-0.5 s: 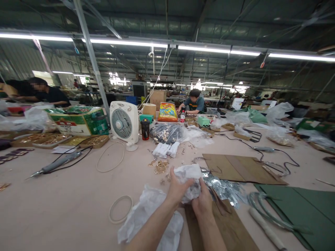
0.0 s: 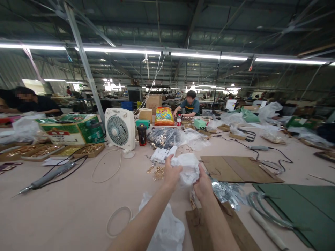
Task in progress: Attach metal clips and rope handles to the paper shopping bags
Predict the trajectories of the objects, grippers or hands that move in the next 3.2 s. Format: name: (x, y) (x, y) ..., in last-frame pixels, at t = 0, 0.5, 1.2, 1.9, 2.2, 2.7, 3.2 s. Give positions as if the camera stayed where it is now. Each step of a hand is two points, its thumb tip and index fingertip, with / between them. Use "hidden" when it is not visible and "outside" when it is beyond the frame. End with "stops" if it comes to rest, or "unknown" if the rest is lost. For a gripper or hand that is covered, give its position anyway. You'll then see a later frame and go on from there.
white tissue packet: (186, 168) (172, 159) (169, 158) (165, 155) (158, 145) (138, 155) (133, 164)
right hand: (196, 164)/(191, 163) (186, 163)/(186, 161) (185, 158)/(185, 152) (178, 172)/(178, 174) (179, 171)/(176, 170) (171, 156)/(168, 154) (173, 152)/(170, 151)

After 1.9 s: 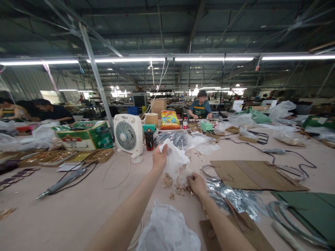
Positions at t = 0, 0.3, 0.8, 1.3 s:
white tissue packet: (175, 160) (168, 150) (148, 161) (143, 170)
left hand: (167, 145)/(167, 148) (154, 136)/(154, 137) (133, 161)/(134, 160) (128, 175)/(129, 172)
right hand: (188, 178)/(189, 179) (189, 177)/(186, 176) (181, 161)/(178, 159) (183, 157)/(181, 156)

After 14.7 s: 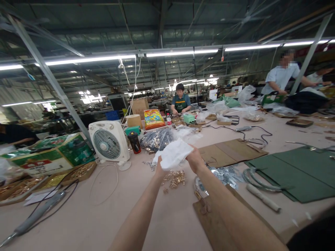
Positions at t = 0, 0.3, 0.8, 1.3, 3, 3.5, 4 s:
white tissue packet: (174, 154) (179, 154) (209, 164) (251, 194) outside outside hidden
left hand: (178, 160)/(176, 154) (177, 158)/(175, 151) (201, 167)/(201, 160) (252, 193)/(261, 194) (246, 222)/(243, 222) (246, 226)/(243, 226) (246, 226)/(242, 226)
right hand: (180, 149)/(180, 146) (188, 147)/(188, 144) (227, 164)/(222, 151) (267, 207)/(258, 199) outside outside unknown

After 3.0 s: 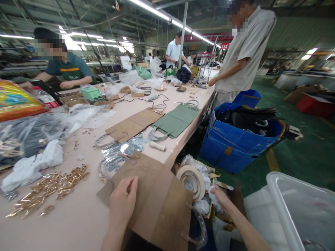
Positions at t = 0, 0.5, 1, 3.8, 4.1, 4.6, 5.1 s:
white tissue packet: (214, 193) (208, 184) hidden hidden hidden hidden hidden
brown shopping bag with handles: (154, 200) (154, 200) (154, 200) (154, 200) (154, 200) (154, 200) (157, 186)
small gold metal clip: hidden hidden hidden hidden hidden (75, 178) (111, 181)
left hand: (137, 179)/(138, 179) (138, 182)/(139, 181) (138, 182)/(139, 182) (107, 199)/(104, 193) (105, 203)/(103, 193) (105, 201)/(102, 192) (109, 193)/(104, 196)

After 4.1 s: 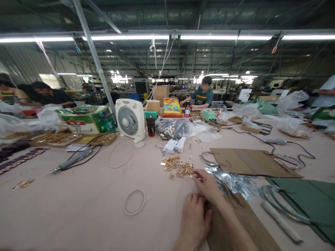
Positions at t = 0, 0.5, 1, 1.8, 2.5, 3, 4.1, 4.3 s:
brown shopping bag with handles: (241, 224) (241, 224) outside outside outside outside (240, 218) (238, 213)
small gold metal clip: hidden (194, 171) (221, 202) (234, 207) (224, 205) (222, 205) hidden hidden
left hand: (210, 214)/(210, 204) (209, 212)/(208, 201) (213, 209)/(210, 207) (215, 198)/(211, 191) (215, 198)/(214, 192) (216, 198)/(216, 193) (212, 205)/(212, 205) (210, 203)/(211, 197)
right hand: (195, 177)/(192, 172) (194, 172)/(193, 170) (223, 202)/(221, 199) (239, 211)/(238, 209) (227, 211)/(224, 203) (223, 209)/(221, 203) (202, 176)/(199, 175) (184, 173)/(181, 172)

